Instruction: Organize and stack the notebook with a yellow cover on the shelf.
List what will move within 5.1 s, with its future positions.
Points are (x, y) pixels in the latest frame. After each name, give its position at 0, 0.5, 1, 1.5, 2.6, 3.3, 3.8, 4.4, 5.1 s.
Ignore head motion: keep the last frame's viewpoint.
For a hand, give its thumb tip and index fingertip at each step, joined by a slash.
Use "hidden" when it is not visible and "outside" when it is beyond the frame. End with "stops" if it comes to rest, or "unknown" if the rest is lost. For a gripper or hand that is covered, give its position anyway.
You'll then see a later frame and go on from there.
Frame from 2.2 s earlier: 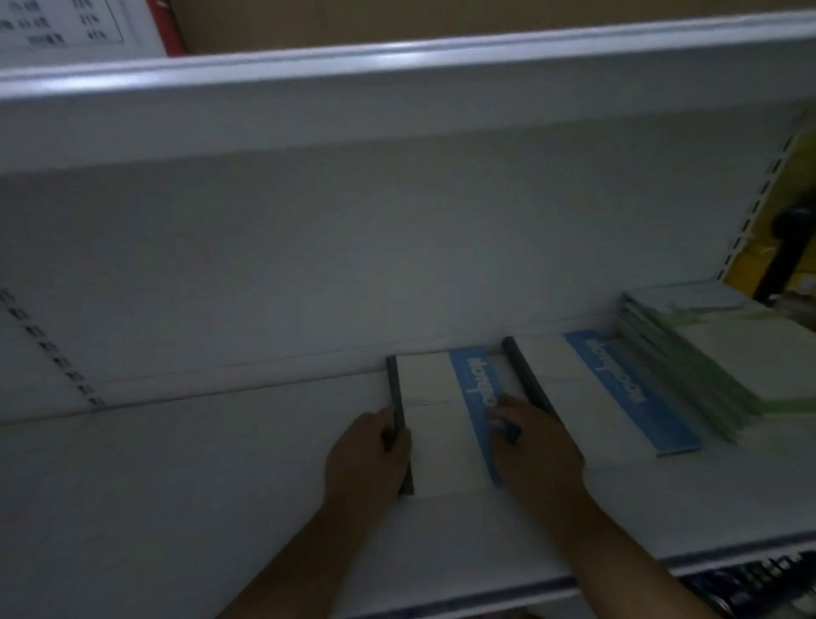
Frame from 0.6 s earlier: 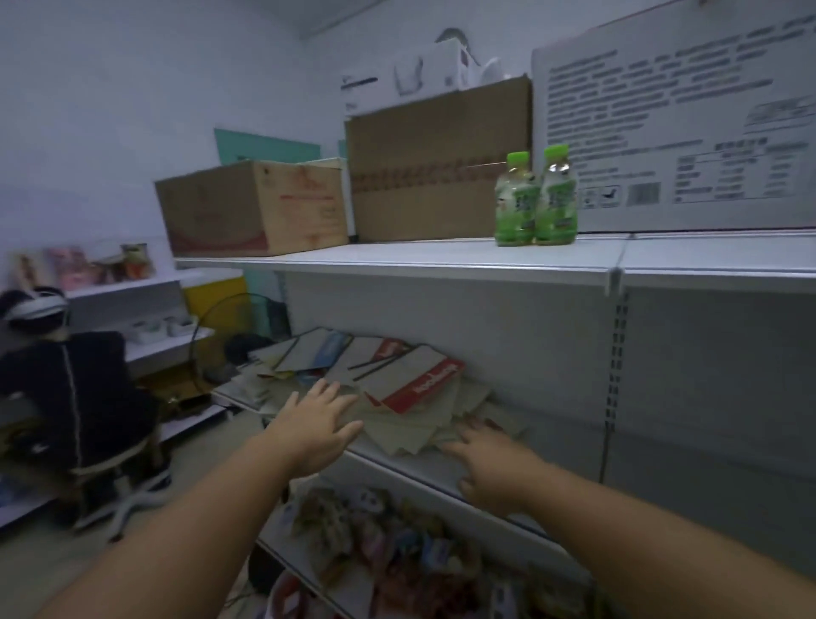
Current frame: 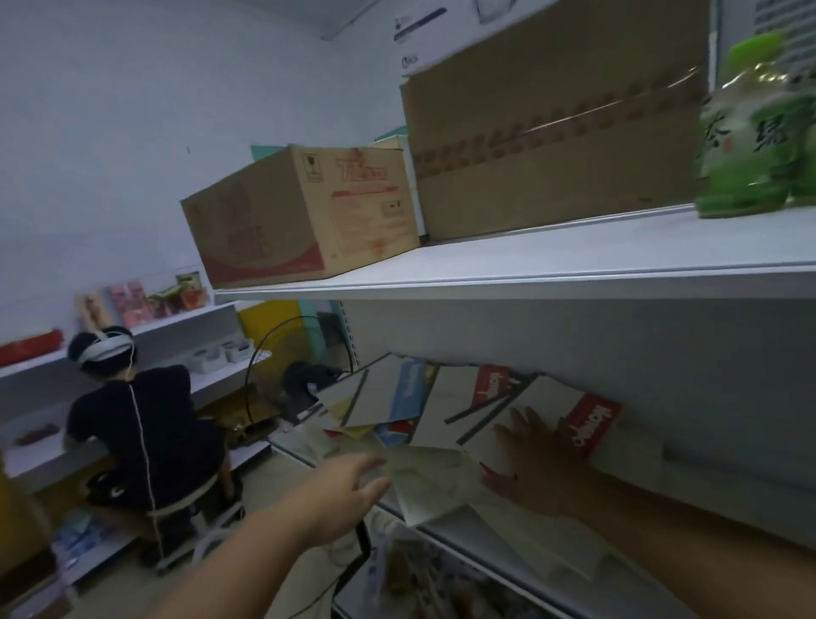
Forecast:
red-striped notebook stack: (546, 424) (529, 425) (403, 418) (378, 423) (338, 419) (396, 480) outside hidden hidden
red-striped notebook: (500, 406) (500, 406) (500, 406) (484, 397) (376, 395) hidden hidden hidden hidden
left hand: (395, 474)/(390, 453) (430, 428)/(441, 427) (392, 435)/(400, 426) (367, 428)/(372, 412) (338, 404)/(346, 405) (391, 467)/(396, 457) outside unknown
right hand: (481, 469)/(492, 419) (482, 457)/(487, 421) (437, 465)/(417, 417) (465, 427)/(473, 407) (376, 433)/(362, 408) (437, 488)/(442, 469) outside unknown

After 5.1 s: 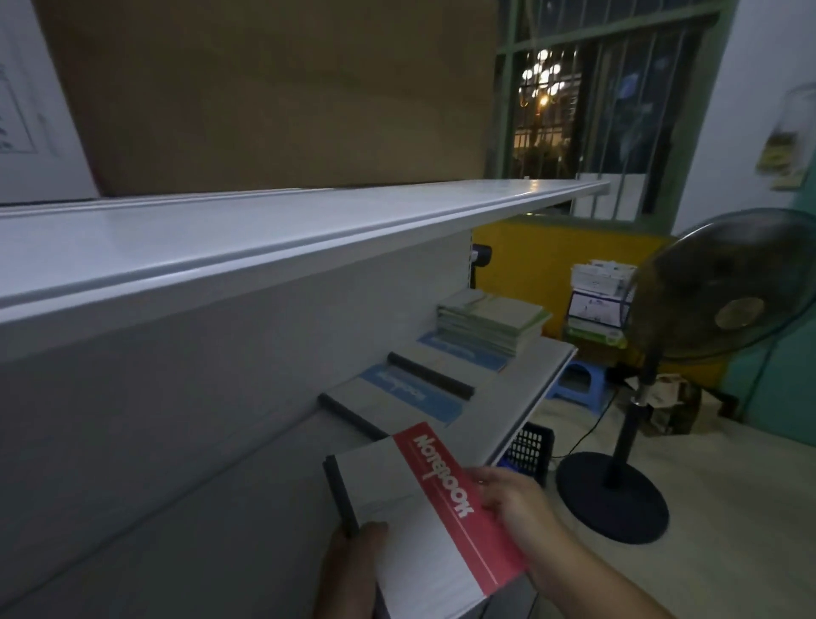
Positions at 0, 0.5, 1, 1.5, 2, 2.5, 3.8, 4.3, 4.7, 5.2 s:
red-striped notebook stack: (423, 523) (421, 407) (394, 407) (396, 405) (383, 403) stops
left hand: (400, 517)/(386, 508) (389, 428)/(398, 414) (372, 424)/(364, 410) (372, 428)/(366, 413) outside unknown
right hand: (474, 511)/(449, 487) (453, 386)/(437, 379) (422, 395)/(407, 385) (424, 394)/(411, 387) outside/(97, 609) unknown

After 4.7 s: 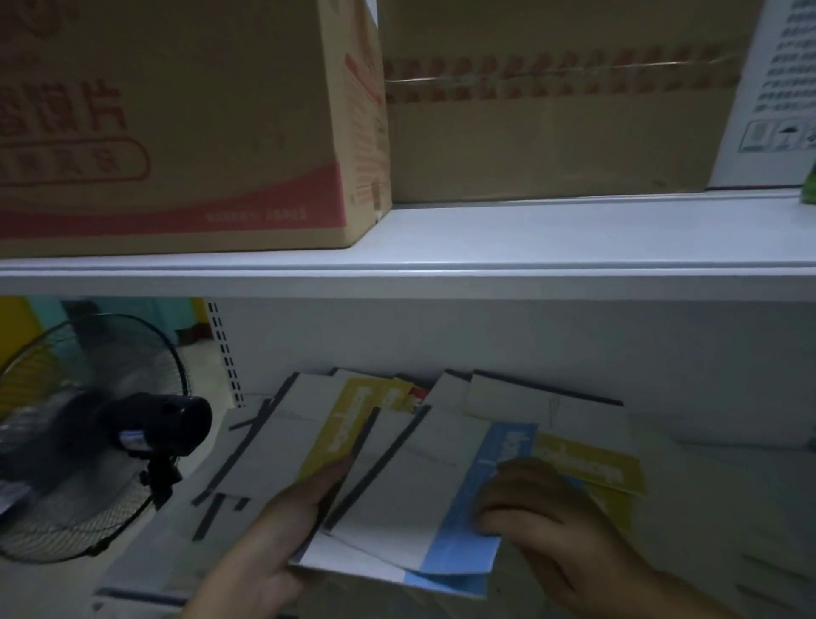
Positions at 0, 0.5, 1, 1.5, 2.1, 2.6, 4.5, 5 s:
blue-striped notebook: (460, 447) (417, 473) (461, 462) (484, 609) outside hidden hidden hidden
yellow-striped notebook: (555, 431) (552, 432) (595, 428) (571, 530) outside outside outside outside

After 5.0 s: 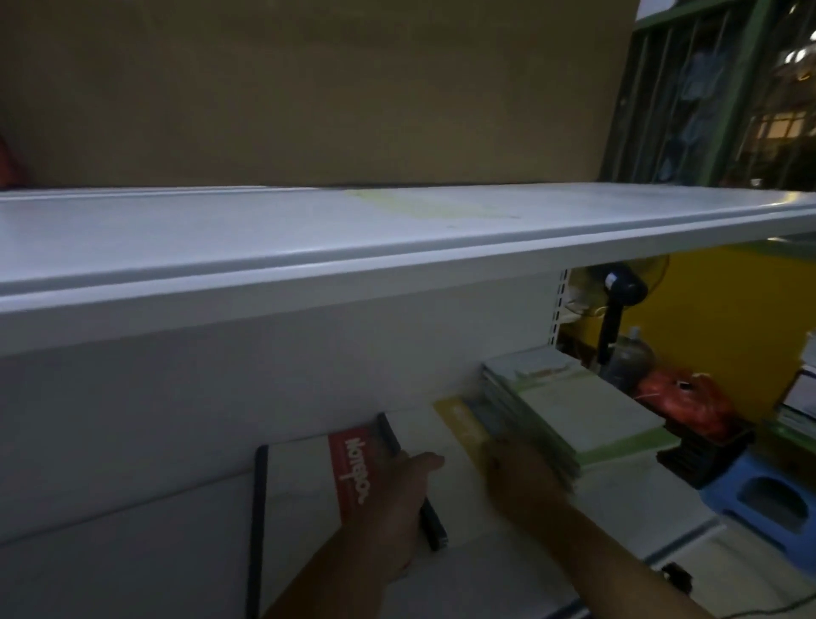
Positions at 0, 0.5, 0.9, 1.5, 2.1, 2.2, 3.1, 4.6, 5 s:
yellow-striped notebook: (450, 466) (452, 463) (441, 488) hidden hidden hidden hidden hidden hidden
left hand: (451, 451)/(435, 453) (452, 458)/(423, 445) (350, 475)/(363, 471) unknown
right hand: (496, 459)/(487, 450) (492, 456)/(484, 442) (495, 454)/(487, 450) outside unknown

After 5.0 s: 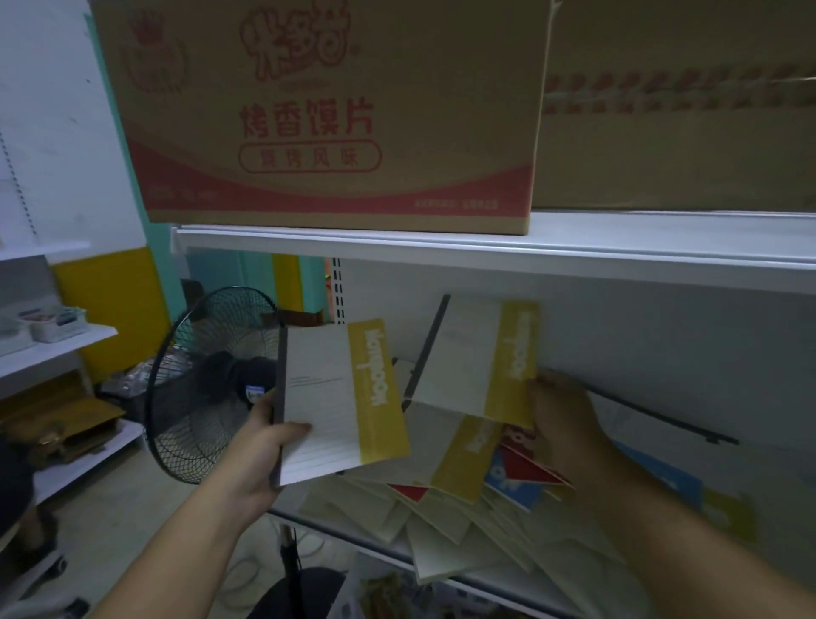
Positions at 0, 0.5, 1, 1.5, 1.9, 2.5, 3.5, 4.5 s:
yellow-striped notebook: (339, 401) (374, 479) (340, 490) (309, 493) (429, 506) outside hidden hidden
yellow-striped notebook: (477, 360) (406, 420) (352, 432) (315, 440) (412, 462) hidden hidden hidden
yellow-striped notebook: (440, 449) (440, 449) (452, 435) (450, 395) (493, 453) outside hidden hidden
left hand: (314, 427)/(302, 385) (365, 444)/(361, 406) (310, 462)/(308, 424) (272, 479)/(261, 444) (411, 460)/(378, 427) outside outside outside
right hand: (530, 384)/(506, 387) (468, 428)/(461, 453) (455, 459)/(471, 431) (520, 408)/(505, 391) (557, 478)/(546, 471) outside unknown

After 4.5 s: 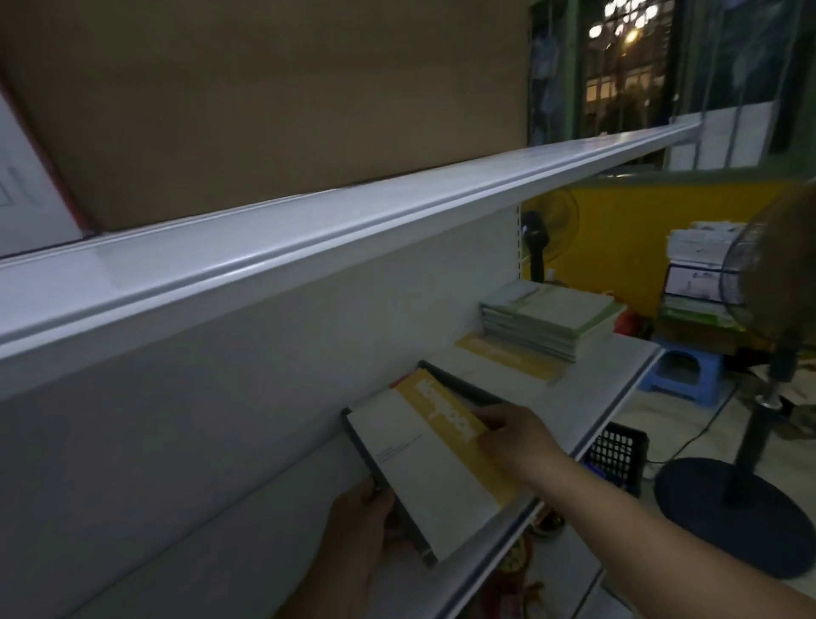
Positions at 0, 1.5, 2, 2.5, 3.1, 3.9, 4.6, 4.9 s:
yellow-striped notebook: (433, 459) (434, 433) hidden hidden hidden hidden hidden hidden
left hand: (398, 482)/(410, 475) (177, 574)/(165, 514) unknown
right hand: (486, 436)/(462, 418) (313, 502)/(305, 438) unknown

